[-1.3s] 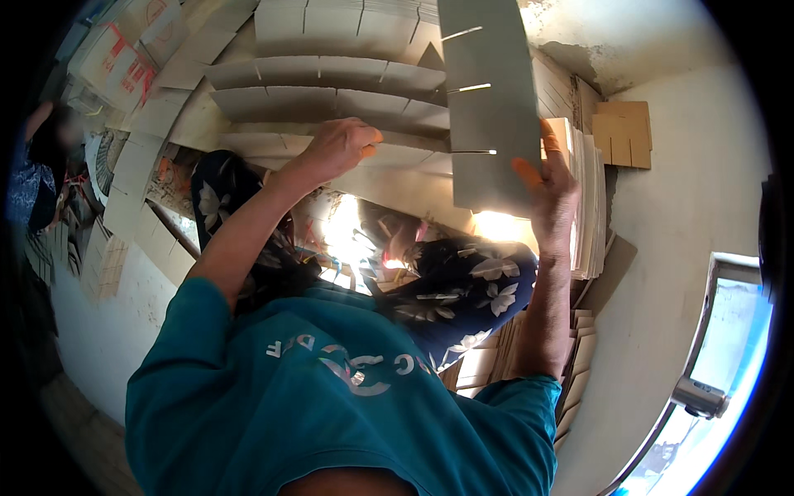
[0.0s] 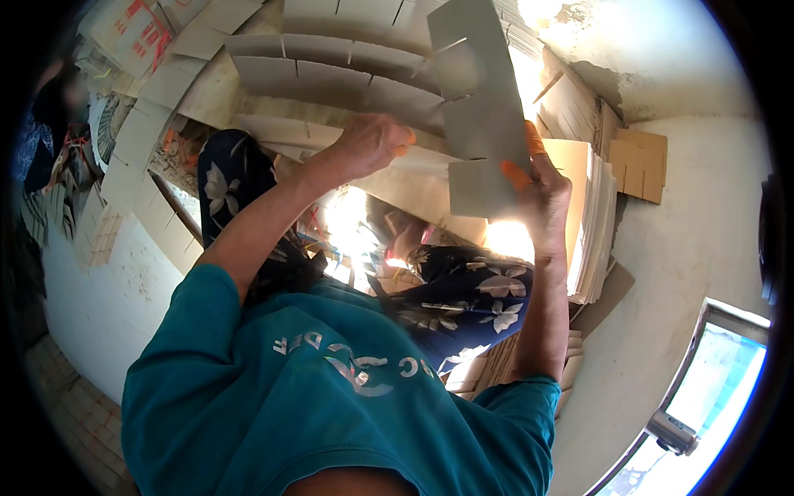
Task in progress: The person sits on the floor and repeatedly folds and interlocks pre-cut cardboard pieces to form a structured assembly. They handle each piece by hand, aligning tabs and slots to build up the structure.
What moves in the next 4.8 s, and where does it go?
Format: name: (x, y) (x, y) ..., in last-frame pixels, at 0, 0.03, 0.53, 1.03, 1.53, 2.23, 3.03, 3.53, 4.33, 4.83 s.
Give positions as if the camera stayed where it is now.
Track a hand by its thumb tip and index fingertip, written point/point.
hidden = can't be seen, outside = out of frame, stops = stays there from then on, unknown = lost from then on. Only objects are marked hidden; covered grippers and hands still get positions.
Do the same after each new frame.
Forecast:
slotted cardboard strip: (481, 109) (484, 108) (477, 107) (479, 106) (481, 103) (449, 108) (439, 122) (441, 135) stops
slotted cardboard strip: (569, 167) (569, 167) (569, 167) (569, 167) (569, 167) (569, 167) (569, 167) (569, 167) (539, 99) (417, 79)
cardboard divider grid assembly: (366, 102) (365, 102) (364, 101) (364, 103) (365, 105) (366, 107) (371, 111) (395, 118) (369, 113) (356, 99)
left hand: (399, 150)/(402, 143) (399, 151)/(402, 143) (400, 154)/(403, 145) (402, 153)/(404, 144) (404, 95)/(407, 82) (400, 105)/(409, 93) (383, 59)/(395, 54) (365, 68)/(381, 37) (355, 145)/(367, 118) (355, 140)/(357, 133)
right hand: (509, 166)/(526, 128) (510, 166)/(527, 127) (512, 169)/(529, 129) (516, 170)/(530, 130) (513, 166)/(527, 126) (481, 178)/(482, 132) (463, 183)/(459, 147) (564, 246)/(588, 241) (581, 187)/(588, 148) (460, 145)/(465, 94)

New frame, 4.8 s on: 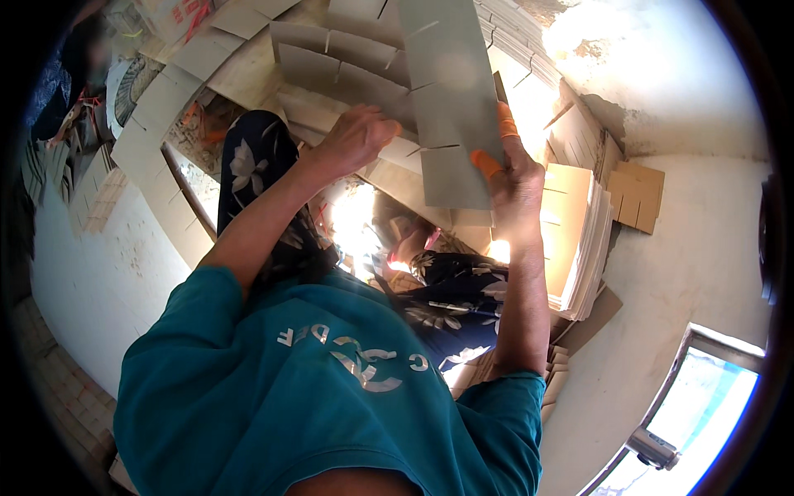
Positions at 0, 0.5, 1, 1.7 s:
slotted cardboard strip: (449, 93) (439, 97) (420, 98) (408, 100)
left hand: (385, 140)/(388, 134) (391, 138)/(393, 132) (394, 129)/(391, 130) (367, 45)/(382, 36)
right hand: (485, 157)/(498, 113) (468, 149)/(472, 108) (442, 149)/(446, 100) (430, 177)/(441, 124)

